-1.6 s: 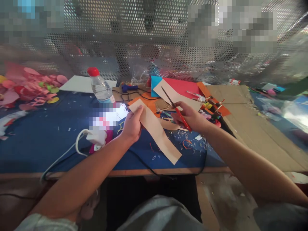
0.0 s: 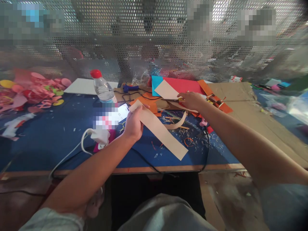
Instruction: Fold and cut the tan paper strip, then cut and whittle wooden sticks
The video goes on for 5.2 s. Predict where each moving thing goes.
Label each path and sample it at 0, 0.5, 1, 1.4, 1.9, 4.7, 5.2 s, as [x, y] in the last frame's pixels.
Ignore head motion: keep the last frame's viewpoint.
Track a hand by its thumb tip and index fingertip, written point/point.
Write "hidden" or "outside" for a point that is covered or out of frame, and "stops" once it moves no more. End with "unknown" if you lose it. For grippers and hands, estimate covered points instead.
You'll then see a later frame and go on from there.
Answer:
wide tan paper strip: [159, 130] [159, 132] [159, 132] [157, 127] [153, 111] [186, 91] [175, 91]
narrow tan paper offcut: [178, 124] [165, 132] [150, 137] [190, 103] hidden hidden hidden
large tan paper sheet: [168, 91] [168, 91] [168, 91] [168, 91] [168, 91] [177, 48] [174, 76]
blue paper sheet: [156, 84] [156, 84] [156, 84] [156, 84] [156, 84] [173, 60] [174, 56]
red paper sheet: [185, 86] [185, 86] [185, 86] [185, 86] [185, 86] [189, 84] [189, 72]
left hand: [143, 103]/[146, 108] [140, 104]/[144, 109] [140, 105]/[144, 109] [141, 104]/[145, 106] [137, 102]/[141, 103] [149, 105]/[152, 111] [149, 106]/[152, 110]

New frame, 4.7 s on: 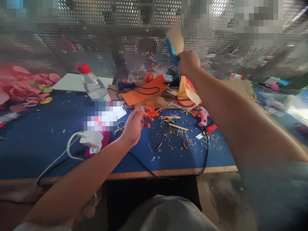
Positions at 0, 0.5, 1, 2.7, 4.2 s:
wide tan paper strip: [185, 89] [175, 89] [171, 90] [170, 86] [184, 81]
large tan paper sheet: [176, 42] [174, 73] [171, 77] [176, 71] [175, 71]
blue paper sheet: [172, 55] [174, 49] [157, 66] stops
red paper sheet: [190, 82] [190, 68] [190, 69] [190, 69] [186, 68]
right hand: [176, 64]/[178, 62] [172, 79]/[173, 63] [174, 101]/[171, 88] [171, 93]/[174, 82] [190, 73]/[194, 66]

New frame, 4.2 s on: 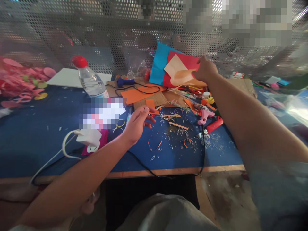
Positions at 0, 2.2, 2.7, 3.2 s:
wide tan paper strip: [185, 78] [160, 76] [168, 80] [168, 80]
chopsticks in green-printed wrapper: hidden [145, 96] [145, 96] [137, 91]
left hand: [150, 107]/[154, 112] [152, 109]/[155, 114] [156, 111]/[159, 118] [167, 125]/[166, 133]
right hand: [191, 70]/[196, 63] [163, 89]/[163, 82] [145, 93]/[153, 93] [142, 98]/[142, 95]

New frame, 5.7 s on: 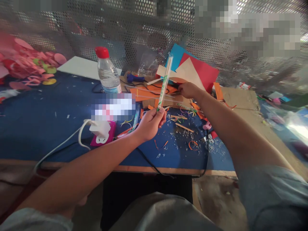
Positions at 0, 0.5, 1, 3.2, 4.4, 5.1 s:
chopsticks in green-printed wrapper: [165, 85] [165, 86] [164, 86] hidden [165, 100] [165, 100]
pair of wooden chopsticks: hidden hidden hidden [180, 103] [202, 103] [189, 103]
clear plastic chopstick wrapper: hidden hidden hidden hidden [184, 114] [175, 112]

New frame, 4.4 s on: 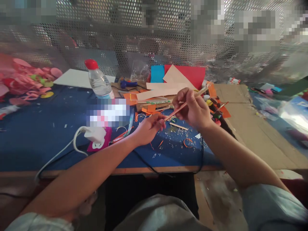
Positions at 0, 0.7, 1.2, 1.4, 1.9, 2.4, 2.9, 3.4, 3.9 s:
pair of wooden chopsticks: [188, 102] [176, 103] [180, 105] [181, 105] [179, 108] [187, 99] [193, 107] [176, 121] [168, 122]
clear plastic chopstick wrapper: [173, 114] [165, 112] [168, 115] [167, 117] [167, 117] [166, 111] [142, 81] [134, 93] hidden
left hand: [165, 120]/[165, 121] [165, 118]/[160, 125] [168, 119]/[162, 127] [167, 119]/[162, 125] [169, 120]/[162, 127] [161, 113]/[155, 124] [146, 102]/[148, 105] [144, 102]/[140, 106] [157, 111]/[154, 106]
right hand: [189, 88]/[179, 99] [166, 111]/[160, 118] [179, 101]/[172, 108] [171, 109]/[164, 117] [183, 102]/[168, 105] [213, 83]/[198, 90] [210, 81]/[198, 96] [180, 102]/[172, 114] [173, 107]/[169, 113]

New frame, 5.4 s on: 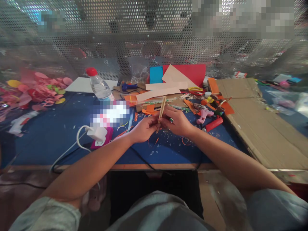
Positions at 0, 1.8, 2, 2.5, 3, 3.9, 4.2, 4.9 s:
pair of wooden chopsticks: [161, 113] [152, 108] [150, 107] [153, 110] [151, 109] [164, 112] stops
red utility knife: [214, 124] [235, 119] [229, 100] [173, 115] [173, 114] [178, 113] [179, 113] [186, 103]
left hand: [166, 127]/[164, 127] [159, 116]/[158, 112] [158, 115]/[157, 111] [159, 117]/[158, 117] [154, 113]/[154, 115] [164, 123]/[163, 124] [163, 122]/[164, 124] [157, 123]/[160, 124]
right hand: [159, 119]/[160, 121] [239, 119]/[235, 120] [226, 107]/[221, 103] [169, 116]/[165, 109] [169, 115]/[165, 110] [172, 115]/[172, 97] [173, 115]/[174, 99] [176, 107]/[178, 106]

